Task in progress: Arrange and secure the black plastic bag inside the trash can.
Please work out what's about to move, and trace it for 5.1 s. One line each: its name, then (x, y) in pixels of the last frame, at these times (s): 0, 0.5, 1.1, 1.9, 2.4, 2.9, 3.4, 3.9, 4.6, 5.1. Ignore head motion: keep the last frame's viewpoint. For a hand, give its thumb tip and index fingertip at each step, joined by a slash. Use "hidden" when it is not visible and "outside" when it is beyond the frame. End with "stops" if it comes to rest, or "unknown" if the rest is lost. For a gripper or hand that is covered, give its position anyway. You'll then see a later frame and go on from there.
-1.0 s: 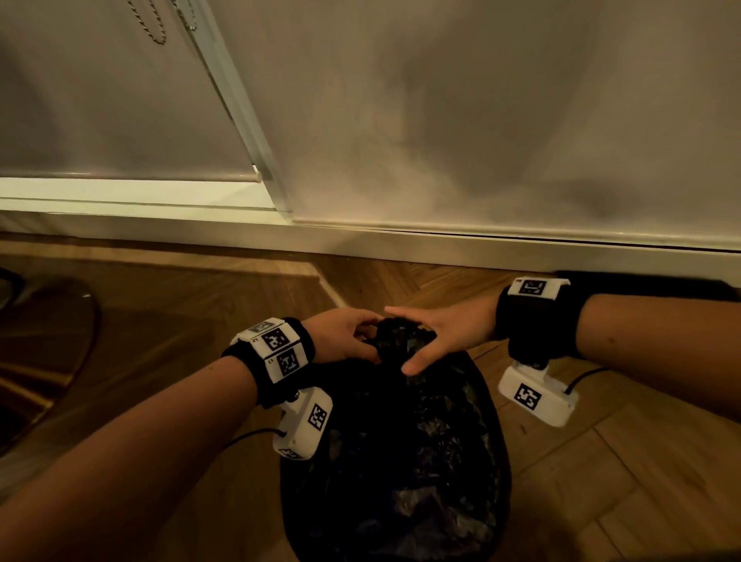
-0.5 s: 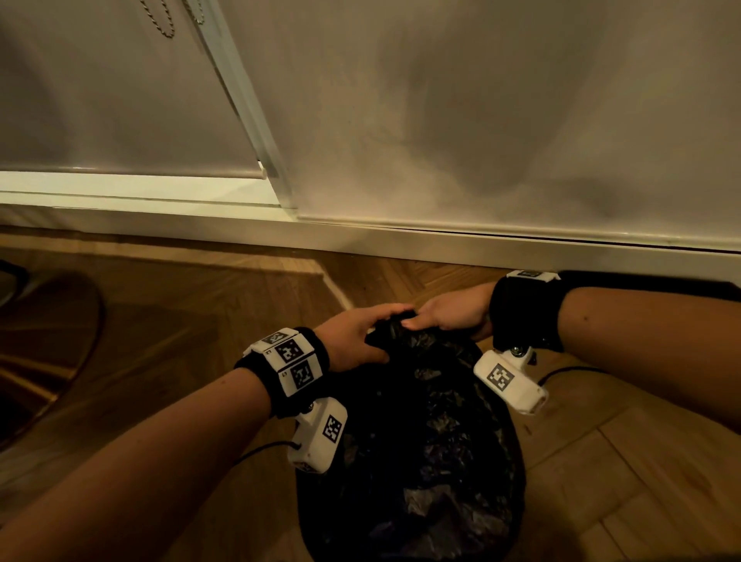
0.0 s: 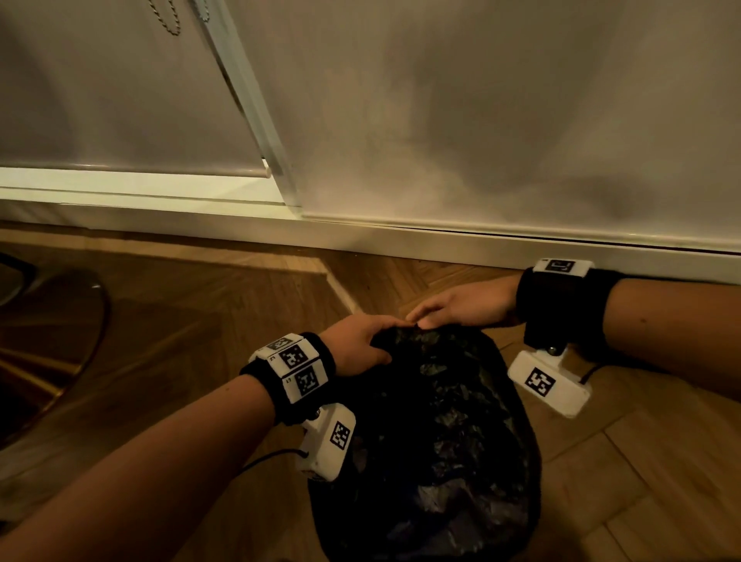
trash can lined with black plastic bag: (426, 452) (440, 447) (421, 427) (428, 437) (411, 419) (409, 394) (405, 382) (400, 380) (400, 374) (400, 371)
left hand: (388, 356)/(412, 324) (375, 377)/(386, 357) (383, 316)/(365, 321) (374, 340)/(388, 313) (368, 322)/(378, 310) (364, 307)/(376, 297) (362, 354)/(339, 284) (364, 367)/(361, 294) (381, 398)/(377, 395) (350, 386)/(354, 359)
right hand: (419, 329)/(405, 326) (447, 344)/(418, 329) (411, 316)/(393, 313) (407, 353)/(374, 308) (418, 320)/(422, 319) (438, 322)/(429, 273) (431, 326)/(446, 267) (431, 352)/(413, 279) (416, 403)/(424, 378) (447, 375)/(426, 331)

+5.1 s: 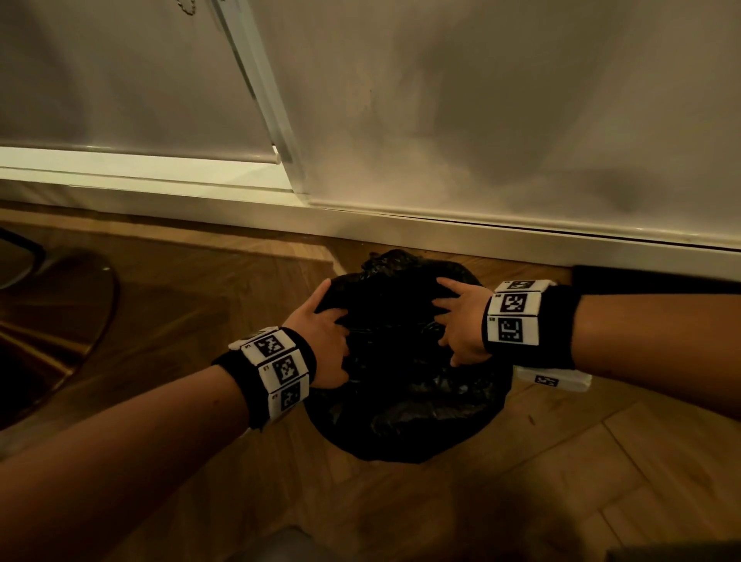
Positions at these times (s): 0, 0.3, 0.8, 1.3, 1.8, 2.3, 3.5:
trash can lined with black plastic bag: (405, 357) (404, 352) (400, 348) (403, 355) (404, 355) (295, 298) (194, 258)
left hand: (356, 369)/(360, 343) (408, 402)/(417, 379) (384, 429)/(423, 399) (313, 320)/(315, 305) (318, 348)/(318, 353) (208, 295)/(216, 292) (121, 264)/(128, 247)
right hand: (450, 362)/(431, 320) (415, 410)/(408, 387) (443, 426)/(435, 411) (479, 297)/(475, 275) (470, 319)/(476, 321) (361, 250)/(367, 252) (247, 231)/(255, 233)

